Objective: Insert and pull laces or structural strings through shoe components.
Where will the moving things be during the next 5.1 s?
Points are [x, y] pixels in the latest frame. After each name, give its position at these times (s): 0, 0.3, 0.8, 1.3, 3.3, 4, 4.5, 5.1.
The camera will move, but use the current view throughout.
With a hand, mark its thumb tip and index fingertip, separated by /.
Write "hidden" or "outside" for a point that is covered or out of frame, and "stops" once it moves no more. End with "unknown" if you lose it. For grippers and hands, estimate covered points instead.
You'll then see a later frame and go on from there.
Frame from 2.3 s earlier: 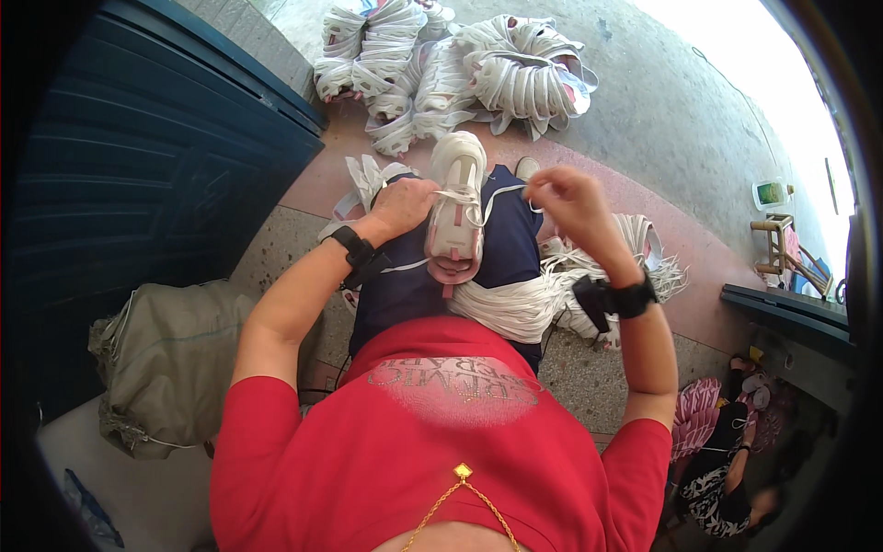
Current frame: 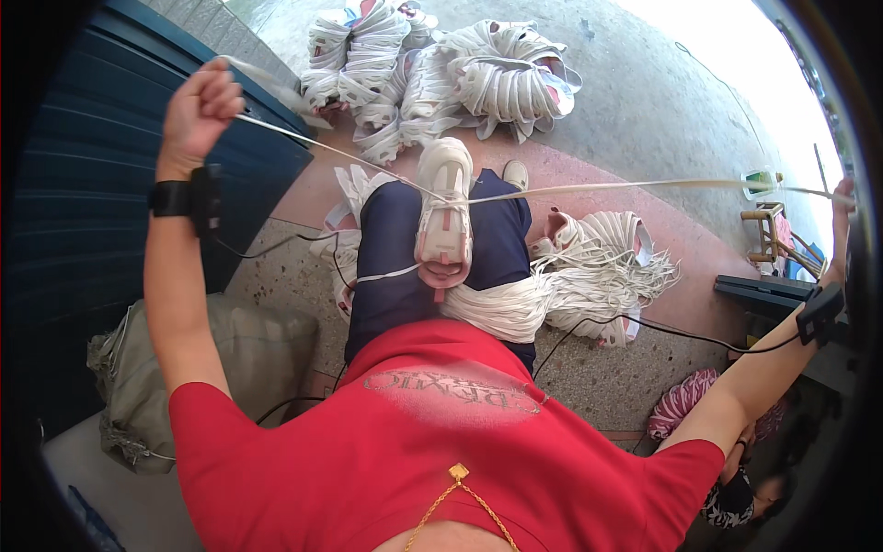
white shoelace: [447, 201] [436, 209] [441, 206] [438, 204] [439, 207] [427, 209] [440, 209] [439, 212]
left hand: [221, 85]/[223, 85] [142, 161]/[149, 160] [417, 217]/[417, 217] [409, 215]/[406, 218] [414, 204]/[420, 198] [393, 199]/[391, 196] [362, 107]/[369, 123] [387, 198]/[392, 208]

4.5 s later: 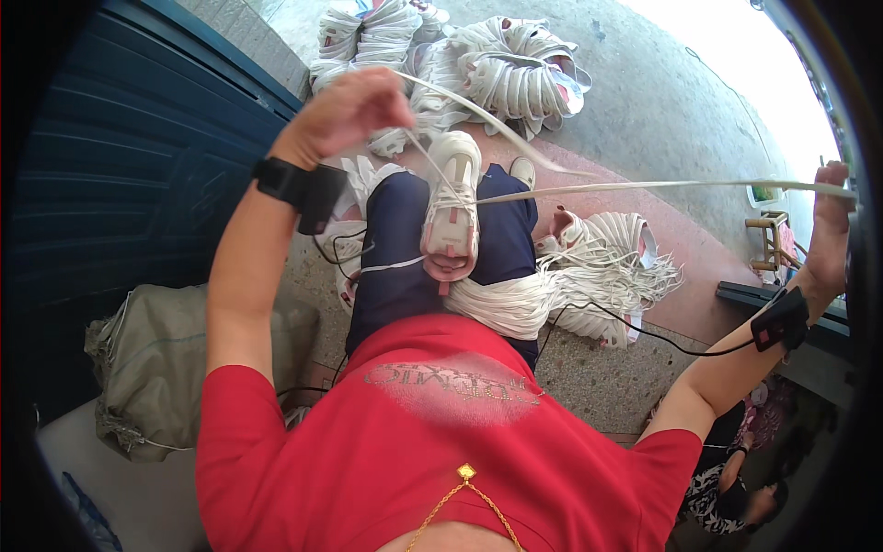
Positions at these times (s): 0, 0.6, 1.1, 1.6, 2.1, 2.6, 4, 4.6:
white shoelace: [454, 199] [452, 203] [450, 202] [450, 201] [456, 199] [469, 205] [475, 223] [454, 206]
left hand: [381, 92]/[388, 108] [400, 187]/[405, 197] [415, 211]/[411, 209] [430, 211]/[423, 209] [442, 197]/[438, 189] [476, 188]/[490, 172] [463, 206]/[463, 202] [434, 182]/[437, 168]

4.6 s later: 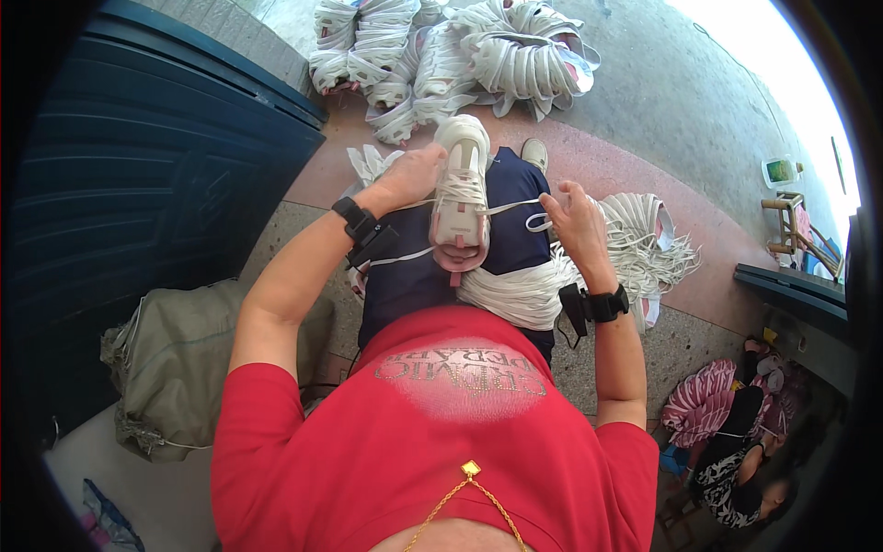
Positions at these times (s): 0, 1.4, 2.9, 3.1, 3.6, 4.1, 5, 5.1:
white shoelace: [462, 195] [461, 216] [459, 182] [461, 195] stops
left hand: [440, 170]/[443, 155] [470, 199]/[459, 215] [455, 208]/[449, 204] [448, 205]/[441, 199] [448, 196]/[439, 204] [444, 199]/[440, 200] [459, 207]/[455, 213] [460, 205]/[456, 211]

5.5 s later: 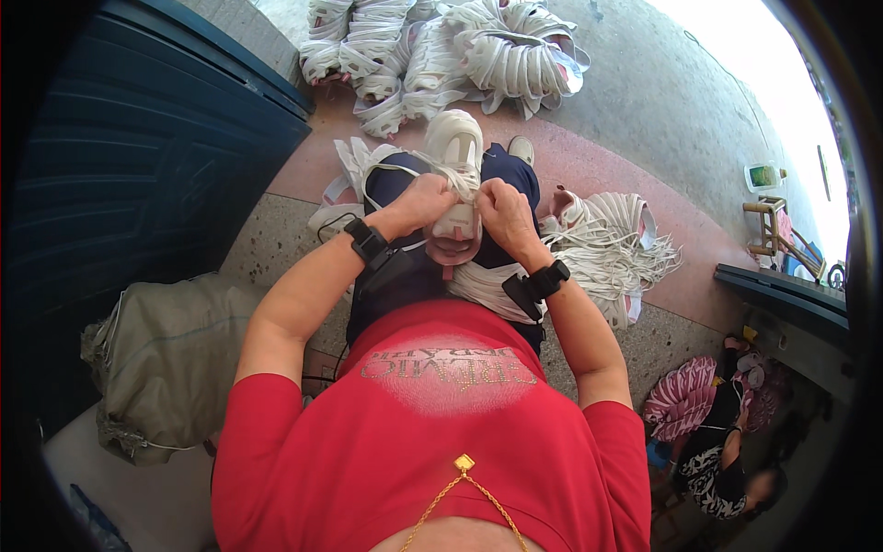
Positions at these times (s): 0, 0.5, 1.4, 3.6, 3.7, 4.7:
left hand: [455, 197]/[454, 205] [460, 198]/[454, 204] [273, 129]/[279, 125] [464, 174]/[462, 159] [496, 174]/[496, 148] [424, 196]/[433, 188]
right hand: [477, 204]/[479, 198] [482, 195]/[484, 179] [685, 243]/[684, 239] [485, 218]/[486, 210] [487, 218]/[484, 209] [461, 208]/[464, 210]

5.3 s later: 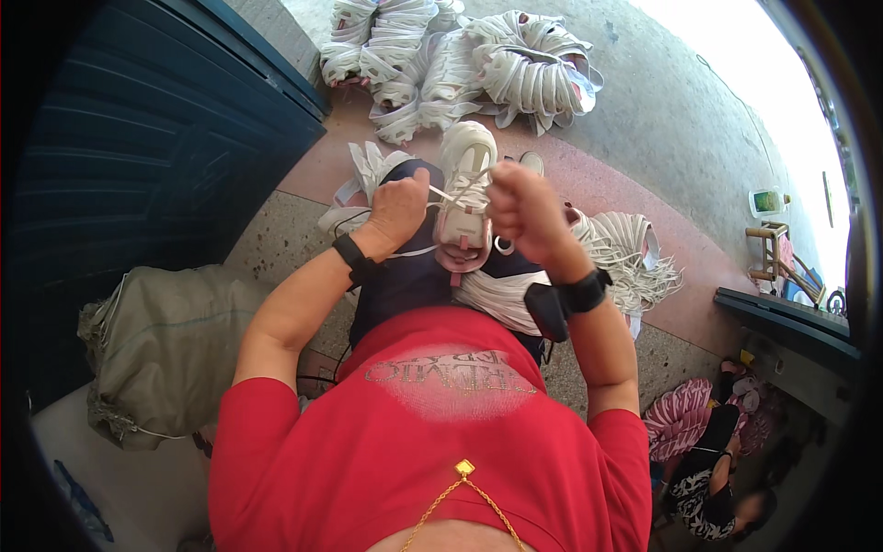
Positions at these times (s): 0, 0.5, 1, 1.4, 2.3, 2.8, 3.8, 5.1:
white and pink shoe upper: [465, 201] [465, 201] [465, 201] [471, 203] [468, 200] [470, 198] [474, 226] [474, 208]
white shoelace: [466, 193] [474, 198] [466, 208] [467, 203] [468, 199] [467, 204] [496, 224] [465, 202]
left hand: [424, 191]/[422, 186] [478, 137]/[488, 149] [423, 194]/[427, 202] [434, 215]/[432, 212] [445, 215]/[435, 216] [444, 226]/[436, 222] [497, 213]/[494, 205] [420, 205]/[419, 198]
right hand: [509, 176]/[521, 194] [765, 147]/[753, 154] [506, 230]/[505, 230] [498, 221]/[499, 220] [496, 224]/[498, 221] [496, 230]/[499, 228] [703, 216]/[691, 198] [521, 201]/[528, 217]

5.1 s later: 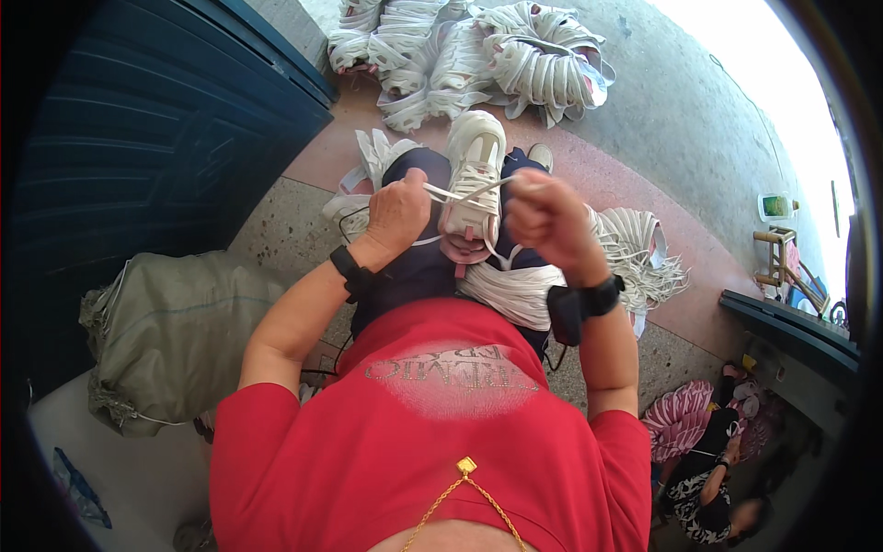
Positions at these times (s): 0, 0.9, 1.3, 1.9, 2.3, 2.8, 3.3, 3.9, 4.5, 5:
white shoelace: [470, 192] [513, 163] [483, 197] [473, 194] [472, 192] [473, 196] [476, 202] [441, 194] stops
thin white tie string: [425, 241] [425, 241] [425, 241] [425, 241] [425, 241] [425, 241] [425, 241] [425, 241] [424, 257] [387, 187]
left hand: [424, 194]/[424, 187] [505, 186]/[515, 196] [385, 86]/[401, 100] [428, 216]/[426, 216] [443, 211]/[437, 213] [445, 217]/[443, 212] [480, 186]/[475, 183] [202, 241]/[204, 241] [366, 255]/[378, 254] [337, 189]/[329, 195]
right hand: [529, 193]/[536, 210] [603, 131]/[600, 157] [579, 180]/[565, 186] [505, 228]/[505, 221] [500, 221]/[502, 217] [498, 228]/[500, 223] [493, 183]/[494, 179] [490, 174]/[505, 158] [470, 161]/[494, 146] [469, 138]/[478, 131]

